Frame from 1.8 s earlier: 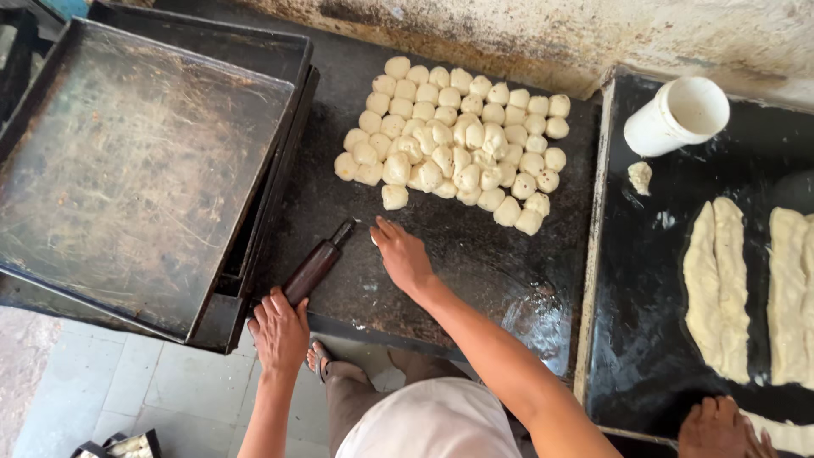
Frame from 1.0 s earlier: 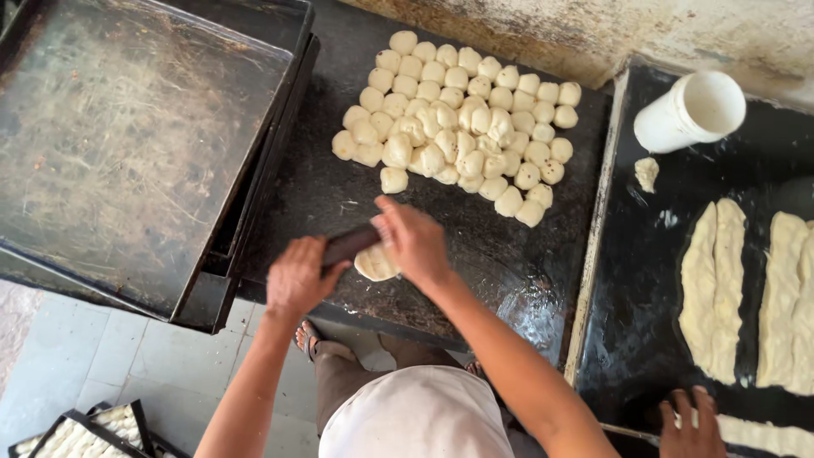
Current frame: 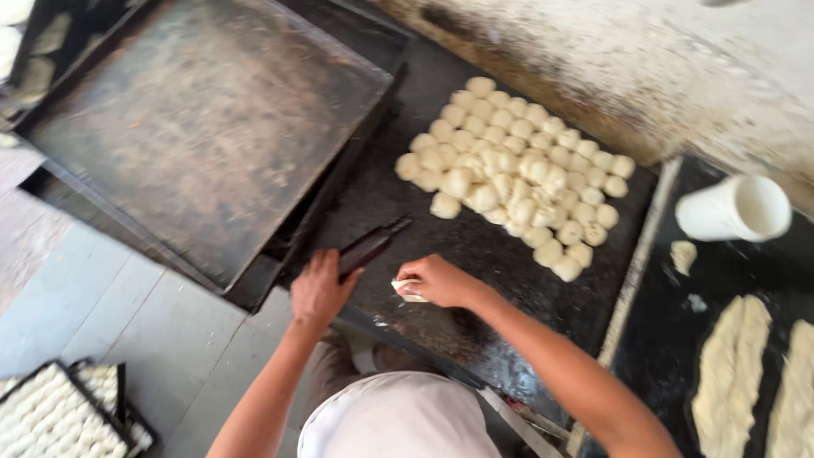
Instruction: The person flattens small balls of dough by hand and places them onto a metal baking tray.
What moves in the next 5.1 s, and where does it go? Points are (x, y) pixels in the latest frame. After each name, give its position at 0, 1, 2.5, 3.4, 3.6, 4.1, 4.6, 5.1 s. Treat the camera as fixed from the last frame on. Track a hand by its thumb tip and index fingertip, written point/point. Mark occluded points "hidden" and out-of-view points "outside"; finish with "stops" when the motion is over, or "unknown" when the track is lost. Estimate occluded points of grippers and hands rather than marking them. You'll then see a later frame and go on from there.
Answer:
dark wooden rolling pin: (357, 253) (362, 260) (422, 259) (360, 246) (348, 245) (379, 248) (374, 253) (364, 241)
dough piece: (408, 289) (232, 246) stops
dough piece: (445, 205) (445, 205) (445, 205) (416, 290) (352, 291) (185, 206) stops
left hand: (359, 269)/(333, 253) (360, 280)/(344, 258) (411, 279)/(390, 255) (362, 264)/(336, 249) (352, 270)/(332, 244) (357, 286)/(354, 263) (366, 273)/(348, 246) (365, 259)/(339, 240)
right hand: (398, 290)/(396, 279) (372, 235)/(383, 224) (453, 253)/(452, 253) (407, 290)/(408, 277) (338, 277)/(335, 268) (128, 196)/(145, 200) (439, 172)/(442, 144) (445, 285)/(449, 267)

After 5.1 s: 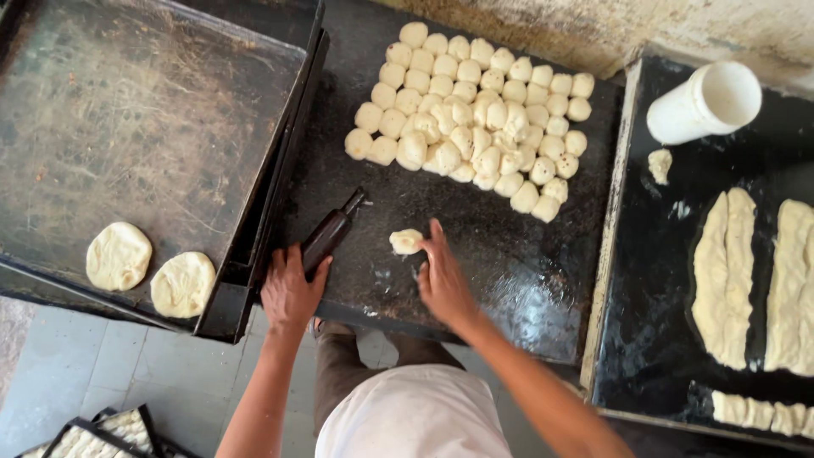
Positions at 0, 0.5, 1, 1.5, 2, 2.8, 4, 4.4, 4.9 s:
dark wooden rolling pin: (323, 238) (324, 242) (323, 242) (332, 243) (380, 252) (318, 236) (345, 239) (331, 253) (326, 248)
dough piece: (406, 240) (409, 253) (394, 252) (395, 250) (392, 254) (386, 262) (168, 234) (204, 211) (204, 211)
dough piece: (412, 150) (412, 150) (412, 150) (412, 150) (412, 150) (412, 150) (412, 150) (412, 150) (414, 214)
left hand: (329, 257)/(297, 244) (331, 261)/(296, 248) (328, 263)/(295, 252) (338, 273)/(305, 253) (379, 264)/(350, 240) (321, 262)/(290, 250) (322, 282)/(308, 263) (324, 280)/(303, 255) (327, 272)/(299, 253)
right hand: (416, 262)/(414, 243) (409, 269)/(417, 228) (405, 256)/(396, 228) (380, 314)/(390, 258) (403, 204)/(401, 198) (375, 270)/(371, 263) (108, 281)/(113, 216) (315, 193)/(320, 175) (421, 230)/(413, 205)

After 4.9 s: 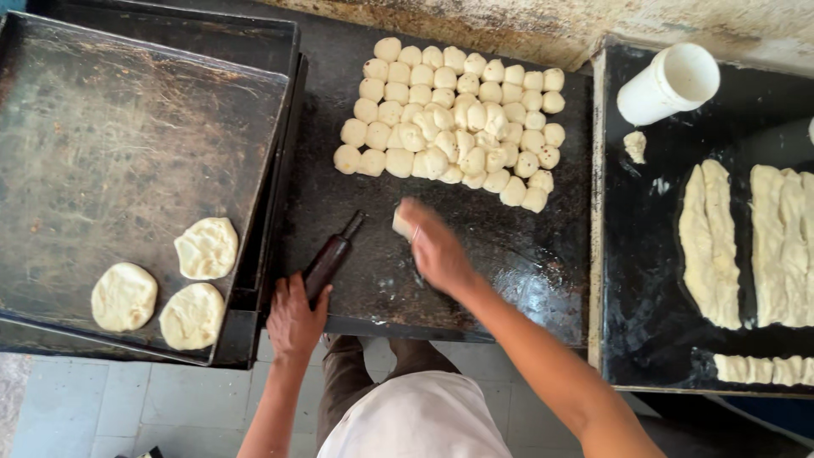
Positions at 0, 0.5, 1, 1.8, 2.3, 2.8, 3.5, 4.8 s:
dark wooden rolling pin: (324, 265) (322, 260) (348, 239) (390, 281) (364, 265) (342, 252) (334, 254) (325, 250)
dough piece: (404, 221) (387, 247) (396, 251) (394, 250) (317, 303) (35, 283) stops
dough piece: (371, 162) (371, 162) (371, 162) (371, 162) (371, 162) (371, 162) (369, 154) (391, 249)
left hand: (328, 288)/(298, 273) (329, 284)/(294, 277) (354, 258)/(324, 250) (378, 294)/(361, 263) (320, 284)/(292, 257) (334, 283)/(322, 261) (334, 276)/(306, 257) (330, 272)/(299, 259)
right hand: (414, 235)/(403, 212) (402, 249)/(372, 238) (378, 288)/(388, 253) (418, 249)/(418, 237) (297, 304)/(297, 298) (11, 278)/outside (378, 154)/(364, 139) (397, 288)/(393, 229)

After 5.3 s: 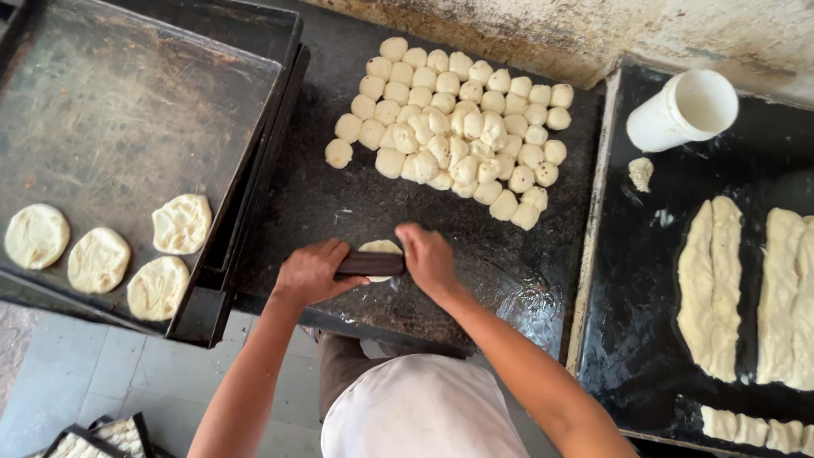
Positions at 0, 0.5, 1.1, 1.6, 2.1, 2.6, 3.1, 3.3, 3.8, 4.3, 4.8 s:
dark wooden rolling pin: (369, 263) (351, 271) (346, 254) (343, 242) (318, 249) (310, 250) (361, 250) (366, 240) (313, 236) (329, 238) (341, 240)
dough piece: (379, 258) (379, 258) (87, 218) (124, 200) stops
dough piece: (338, 153) (338, 153) (338, 153) (338, 153) (404, 252) (375, 265) (379, 258) (379, 258) (374, 253) (12, 201) (55, 171)
left hand: (364, 279)/(342, 250) (348, 287)/(328, 258) (308, 268)/(284, 247) (315, 278)/(303, 261) (316, 275)/(287, 260) (312, 269)/(283, 254) (356, 267)/(333, 242) (363, 244)/(335, 220) (319, 256)/(290, 244) (313, 269)/(295, 257) (327, 275)/(328, 254)
right hand: (402, 226)/(402, 222) (400, 246)/(406, 226) (81, 238)/(85, 224) (196, 196)/(195, 187) (400, 278)/(400, 249) (373, 285)/(363, 247) (389, 226)/(391, 215) (394, 199)/(393, 192) (371, 246)/(382, 233) (28, 195)/(34, 200) (116, 208)/(105, 196)

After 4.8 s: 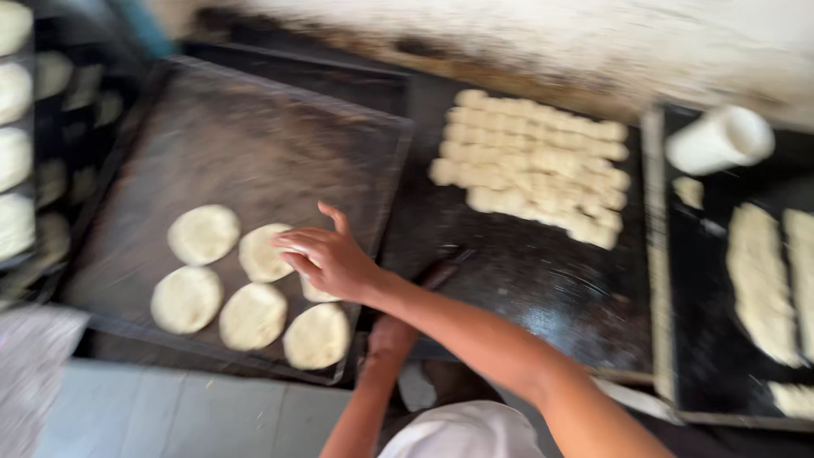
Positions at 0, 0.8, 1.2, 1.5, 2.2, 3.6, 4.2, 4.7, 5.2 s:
dark wooden rolling pin: (431, 277) (434, 276) (427, 272) (439, 273) (485, 297) (427, 277) (429, 276) (423, 273) (419, 272)
dough piece: (481, 198) (481, 198) (469, 278) (475, 286) (122, 265) stops
dough piece: hidden (502, 203) (502, 203) (502, 203) (502, 203) (502, 203) (507, 203) (486, 259) (470, 259)
left hand: (421, 311)/(418, 291) (439, 294)/(410, 286) (434, 294)/(405, 285) (445, 287)/(416, 277) (481, 310)/(463, 276) (426, 306)/(413, 297) (432, 299)/(403, 285) (430, 295)/(401, 286) (426, 293)/(398, 283)
right hand: (292, 256)/(282, 245) (514, 305)/(519, 275) (495, 297)/(470, 279) (473, 330)/(479, 274) (511, 266)/(505, 261) (282, 254)/(271, 236) (532, 199)/(526, 182) (504, 267)/(496, 251) (490, 273)/(477, 257)

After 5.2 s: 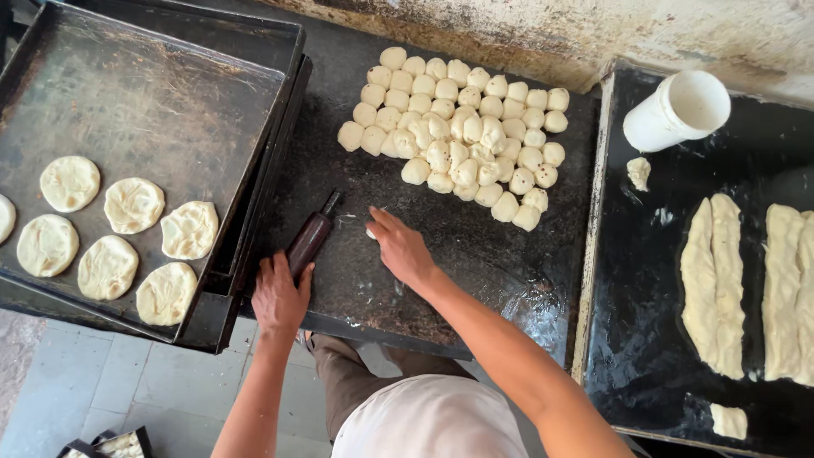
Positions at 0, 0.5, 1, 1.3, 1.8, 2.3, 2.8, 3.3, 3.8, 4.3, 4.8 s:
dark wooden rolling pin: (307, 243) (313, 243) (311, 241) (311, 243) (317, 249) (320, 249) (314, 251) (307, 247) (352, 248) (373, 271) (309, 252)
dough piece: (373, 232) (381, 258) (381, 258) (387, 260) (390, 263) (390, 263) (381, 260) (366, 259) (374, 265) (374, 265) (360, 276)
left hand: (312, 265)/(282, 254) (314, 264)/(285, 251) (313, 264)/(284, 254) (311, 266)/(284, 254) (313, 273)/(291, 255) (313, 275)/(291, 255) (313, 273)/(288, 256) (308, 271)/(281, 258) (351, 267)/(330, 247) (370, 281)/(345, 250) (310, 270)/(284, 261)
right hand: (385, 247)/(371, 230) (389, 277)/(389, 252) (394, 274)/(391, 262) (404, 276)/(402, 272) (429, 307)/(422, 305) (436, 359)/(442, 344) (396, 271)/(383, 244) (378, 274)/(366, 239) (382, 240)/(378, 225) (398, 233)/(392, 224) (341, 272)/(346, 266)

